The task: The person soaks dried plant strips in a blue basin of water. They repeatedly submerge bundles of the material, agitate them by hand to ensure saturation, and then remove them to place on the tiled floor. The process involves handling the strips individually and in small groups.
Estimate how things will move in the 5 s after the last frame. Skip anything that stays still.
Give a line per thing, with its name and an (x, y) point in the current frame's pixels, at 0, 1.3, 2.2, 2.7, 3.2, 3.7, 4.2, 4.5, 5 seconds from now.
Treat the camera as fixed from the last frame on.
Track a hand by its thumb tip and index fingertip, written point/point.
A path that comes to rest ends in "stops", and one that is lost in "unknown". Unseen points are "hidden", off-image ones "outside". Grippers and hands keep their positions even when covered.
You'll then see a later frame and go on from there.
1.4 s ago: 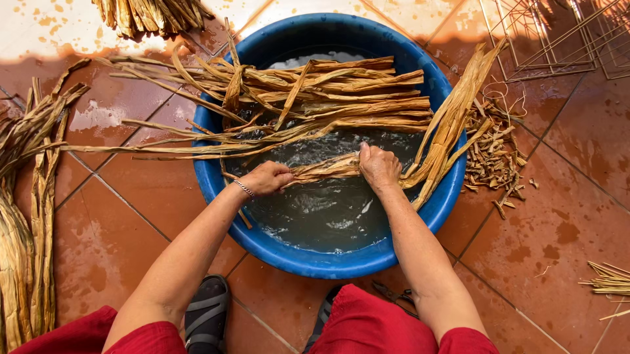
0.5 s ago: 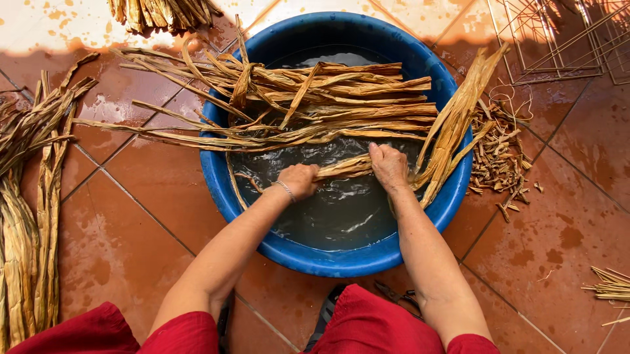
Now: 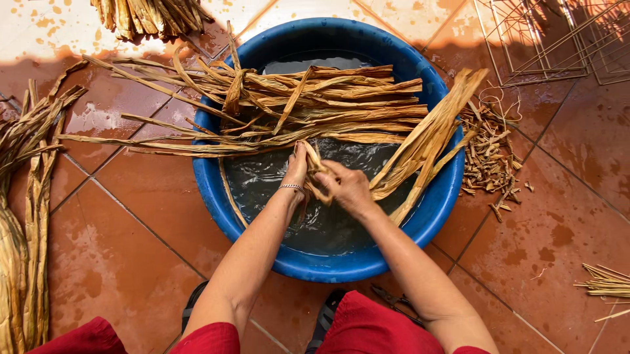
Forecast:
thick bundle of dried plant strips: (330, 182) (366, 163) (368, 195) (355, 201) (350, 204) (353, 208) (355, 215) (360, 216) (403, 179)
left hand: (301, 141)/(308, 148) (374, 172)/(367, 165) (363, 215)/(357, 199) (369, 164)/(363, 148) (350, 171)/(353, 164) (364, 168)/(360, 176) (359, 168)/(363, 173) (366, 168)/(363, 176) (362, 200)/(352, 201)
right hand: (319, 175)/(324, 164) (368, 195)/(389, 198) (397, 151)/(401, 148) (383, 154)/(391, 147) (383, 146)/(381, 148) (366, 152)/(371, 150) (364, 153)/(368, 154) (368, 153)/(370, 152) (498, 117)/(506, 119)

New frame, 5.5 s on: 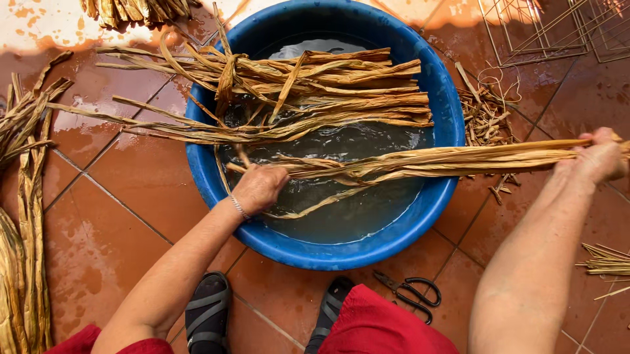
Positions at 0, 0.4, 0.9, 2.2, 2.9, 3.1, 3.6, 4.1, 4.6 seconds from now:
thick bundle of dried plant strips: (423, 162) (439, 160) (464, 134) (369, 121) (266, 96) (228, 87) (154, 85) (239, 123) outside
left hand: (290, 178)/(280, 181) (247, 168)/(248, 165) (323, 203)/(337, 140) (372, 167)/(353, 78) outside outside outside (102, 118)/(124, 120) outside
right hand: (596, 128)/(604, 132) outside (621, 80)/(604, 82) (382, 39)/(390, 39) (240, 137)/(240, 127) (232, 156)/(244, 160) (296, 135)/(289, 127) (314, 111)/(323, 105) (25, 87)/(2, 65)

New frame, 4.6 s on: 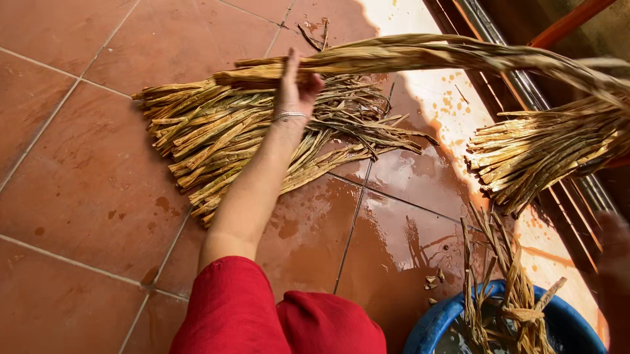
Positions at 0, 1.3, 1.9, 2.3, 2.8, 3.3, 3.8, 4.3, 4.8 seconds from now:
thick bundle of dried plant strips: (413, 54) (241, 51) hidden hidden hidden hidden hidden hidden hidden
thin bunch of dried plant strips: hidden hidden hidden hidden outside outside outside (417, 351) (408, 349)
left hand: (291, 54)/(298, 54) (266, 66)/(268, 64) (511, 297)/(506, 293) (468, 353)/outside outside/(442, 353) outside outside outside outside
right hand: (518, 245)/(536, 236) (466, 307)/(469, 297) outside outside outside outside outside outside outside

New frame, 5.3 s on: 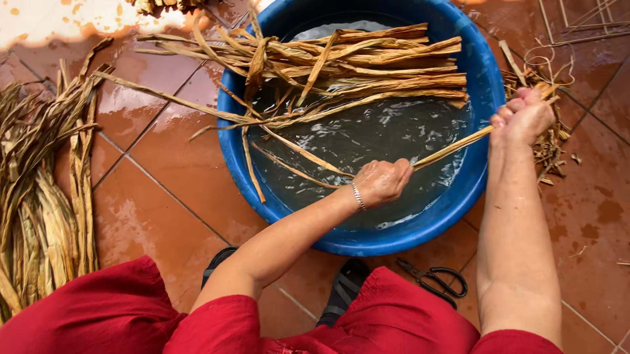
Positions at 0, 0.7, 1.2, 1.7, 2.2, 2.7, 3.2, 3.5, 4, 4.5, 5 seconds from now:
thin bunch of dried plant strips: (418, 164) (365, 181) (378, 194) (359, 207) (365, 207) (373, 212) (380, 187) (410, 156) (415, 162) (382, 196) (394, 186)
left hand: (413, 171)/(403, 171) (291, 171)/(288, 166) (344, 151)/(344, 147) (370, 145)/(367, 149) (389, 151)/(386, 155) (376, 146)/(379, 157) (397, 153)/(394, 171) (405, 161)/(400, 176) (343, 184)/(335, 184) (352, 107)/(351, 90) (362, 164)/(360, 157)
right hand: (524, 92)/(511, 96) (458, 108)/(449, 109) (432, 118)/(431, 124) (384, 132)/(386, 130) (392, 128)/(389, 136) (387, 125)/(379, 132) (427, 103)/(417, 110) (485, 82)/(472, 89) (583, 89)/(563, 92) (416, 118)/(420, 121) (427, 111)/(425, 108)

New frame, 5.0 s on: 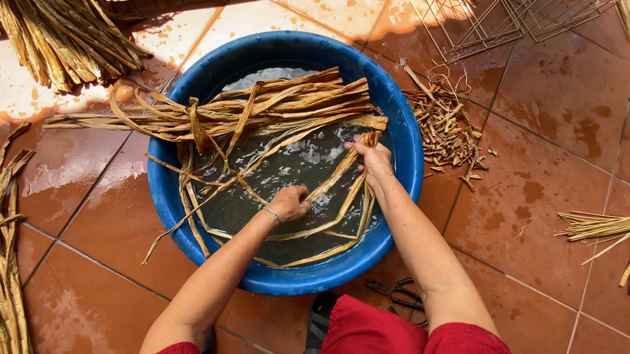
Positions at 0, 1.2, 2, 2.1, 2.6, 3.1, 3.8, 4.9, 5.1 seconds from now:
thin bunch of dried plant strips: (345, 214) (335, 221) (364, 190) (363, 196) (366, 189) (352, 191) (344, 222) (332, 228) (331, 229)
left hand: (310, 201)/(308, 194) (331, 172)/(332, 173) (347, 205)/(340, 211) (343, 209)/(335, 211) (309, 228)/(300, 230) (252, 215)/(246, 218) (312, 169)/(309, 170) (315, 174)/(318, 181) (319, 174)/(323, 183)
right hand: (356, 141)/(355, 138) (334, 156)/(328, 160) (421, 104)/(414, 110) (432, 101)/(424, 107) (489, 114)/(481, 116) (473, 108)/(462, 113) (351, 146)/(349, 152) (328, 153)/(330, 153) (337, 147)/(338, 148)

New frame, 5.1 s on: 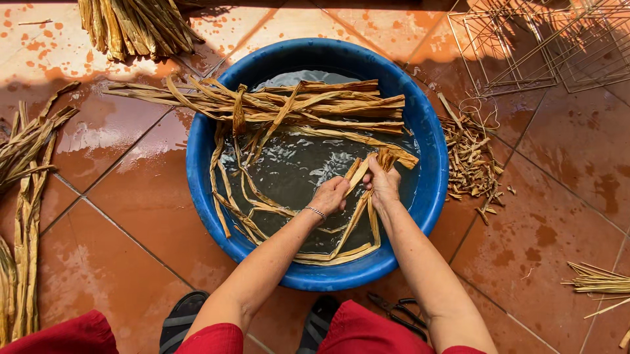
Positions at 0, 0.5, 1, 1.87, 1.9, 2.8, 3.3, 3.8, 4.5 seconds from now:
thin bunch of dried plant strips: (349, 236) (346, 237) (371, 212) (367, 210) (365, 215) (346, 236) (348, 235) (348, 242) (345, 242)
left hand: (347, 181)/(349, 190) (347, 175)/(351, 180) (374, 203)/(363, 206) (271, 220)/(270, 218) (268, 220)/(267, 218) (335, 189)/(338, 180) (343, 172)/(344, 180) (349, 175)/(346, 170) (358, 188)/(356, 192)
right hand: (369, 158)/(369, 159) (350, 158)/(342, 161) (427, 140)/(424, 142) (484, 137)/(476, 144) (470, 136)/(465, 145) (369, 157)/(365, 160) (376, 159)/(379, 164) (355, 169)/(360, 170) (366, 161)/(364, 167)

